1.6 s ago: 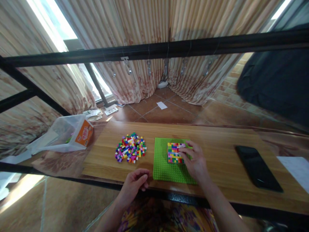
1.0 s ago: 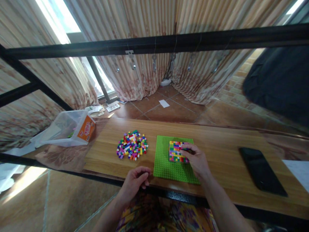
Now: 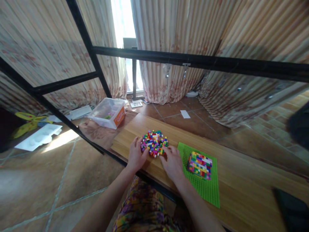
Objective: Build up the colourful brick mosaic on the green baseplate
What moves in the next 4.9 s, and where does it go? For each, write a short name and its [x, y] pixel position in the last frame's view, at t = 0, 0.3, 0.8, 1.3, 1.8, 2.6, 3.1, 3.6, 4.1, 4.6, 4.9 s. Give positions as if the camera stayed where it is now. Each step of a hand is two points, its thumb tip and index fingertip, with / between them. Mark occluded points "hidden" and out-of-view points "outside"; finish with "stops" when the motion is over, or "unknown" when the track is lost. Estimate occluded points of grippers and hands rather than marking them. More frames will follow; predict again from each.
long yellow brick: hidden hidden [170, 158] [178, 168] [186, 180] [180, 166] [180, 168] [181, 167] [179, 168] [178, 171] [182, 173]
small red brick: hidden hidden hidden [184, 177] [194, 185] [205, 164] hidden hidden hidden hidden hidden
small red brick: hidden hidden hidden hidden hidden hidden hidden hidden hidden [180, 170] [191, 169]
left hand: [147, 149]/[143, 139] [153, 148]/[149, 138] [173, 163]/[173, 159] [184, 182]/[186, 184] [191, 187]/[190, 189] [180, 168]/[179, 170] [180, 169]/[180, 170] [179, 168]/[180, 168] [180, 169]/[179, 171] [181, 171]/[179, 174] [181, 172]/[179, 174]
right hand: [162, 156]/[161, 149] [161, 154]/[162, 149] [171, 163]/[171, 157] [189, 182]/[183, 179] [196, 187]/[191, 190] [206, 165]/[204, 164] [205, 164]/[208, 165] [206, 164]/[208, 164] [183, 170]/[180, 168] [183, 171]/[179, 172] [194, 172]/[190, 171]

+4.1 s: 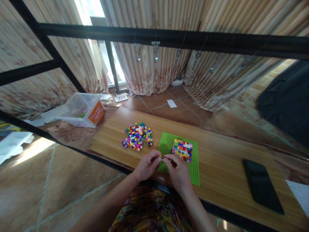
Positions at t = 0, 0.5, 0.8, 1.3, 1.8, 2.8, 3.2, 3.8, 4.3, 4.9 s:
long yellow brick: [161, 158] [160, 161] [164, 162] [163, 160] [164, 160] hidden hidden hidden [165, 163] [165, 163]
small red brick: hidden [162, 159] [172, 157] [188, 151] [187, 151] hidden hidden hidden hidden hidden
left hand: [162, 159]/[162, 161] [162, 161]/[162, 164] [162, 161]/[161, 164] [162, 159]/[160, 162] [162, 159]/[161, 162] [164, 160]/[161, 163] [164, 161]/[162, 165] [164, 165]/[164, 166] [164, 163]/[163, 166] [164, 162]/[163, 165]
right hand: [165, 159]/[162, 158] [164, 160]/[162, 162] [174, 159]/[171, 159] [189, 151]/[188, 151] [188, 151]/[190, 150] [165, 160]/[163, 157] [164, 160]/[163, 161] [166, 163]/[163, 166] [192, 153]/[192, 152] [189, 152]/[191, 152]

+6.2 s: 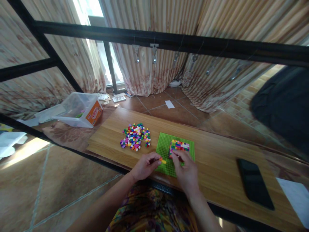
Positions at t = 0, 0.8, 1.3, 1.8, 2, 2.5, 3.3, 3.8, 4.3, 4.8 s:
long yellow brick: [164, 162] [164, 163] [164, 163] [164, 162] [164, 162] [164, 162] [164, 161] [164, 162] [169, 158] hidden
small orange brick: [161, 159] [174, 156] [189, 152] [188, 152] hidden hidden hidden hidden hidden hidden
right hand: [174, 156]/[171, 154] [177, 158]/[173, 158] [191, 153]/[188, 153] [190, 155]/[188, 151] [188, 156]/[188, 151] [189, 156]/[188, 150] [189, 147]/[187, 146] [173, 163]/[172, 158] [172, 161]/[169, 159] [177, 150]/[176, 150]

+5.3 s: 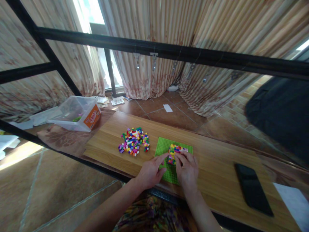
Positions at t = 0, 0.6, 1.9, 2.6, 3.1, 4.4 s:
small green brick: hidden hidden hidden [152, 158] [161, 172] hidden
small dark brick: hidden hidden hidden [150, 154] hidden [168, 184]
left hand: [164, 170]/[169, 154] [162, 168]/[169, 152] [132, 132]/[132, 127] [148, 161]/[152, 151] [161, 175]/[164, 174] [172, 190]/[174, 186]
right hand: [176, 157]/[175, 155] [175, 160]/[174, 155] [142, 145]/[141, 138] [155, 160]/[149, 157] [168, 175]/[164, 169] [173, 193]/[170, 187]

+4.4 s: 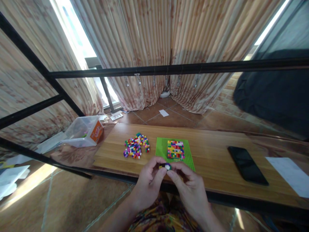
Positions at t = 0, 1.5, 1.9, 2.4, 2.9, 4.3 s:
small green brick: hidden [169, 159] [169, 163] [180, 150] [177, 148] hidden
small dark brick: [164, 166] hidden hidden [151, 162] stops
left hand: [167, 169]/[168, 166] [170, 160]/[166, 163] [170, 163]/[167, 167] [160, 159]/[158, 163] [159, 160]/[157, 164] [159, 161]/[157, 164]
right hand: [168, 171]/[166, 169] [170, 161]/[168, 161] [170, 164]/[169, 166] [180, 151]/[178, 151] [177, 149]/[175, 151] [179, 153]/[176, 151]

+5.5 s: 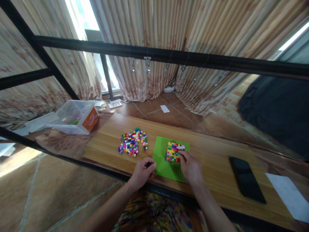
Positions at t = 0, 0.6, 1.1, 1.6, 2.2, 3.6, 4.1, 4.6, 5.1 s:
right hand: [181, 155]/[177, 153] [178, 154]/[176, 152] [181, 153]/[180, 154] [181, 157]/[178, 153] [179, 158]/[176, 154] [181, 161]/[180, 160] [181, 154]/[179, 154] [183, 154]/[181, 152] [182, 151]/[182, 153]

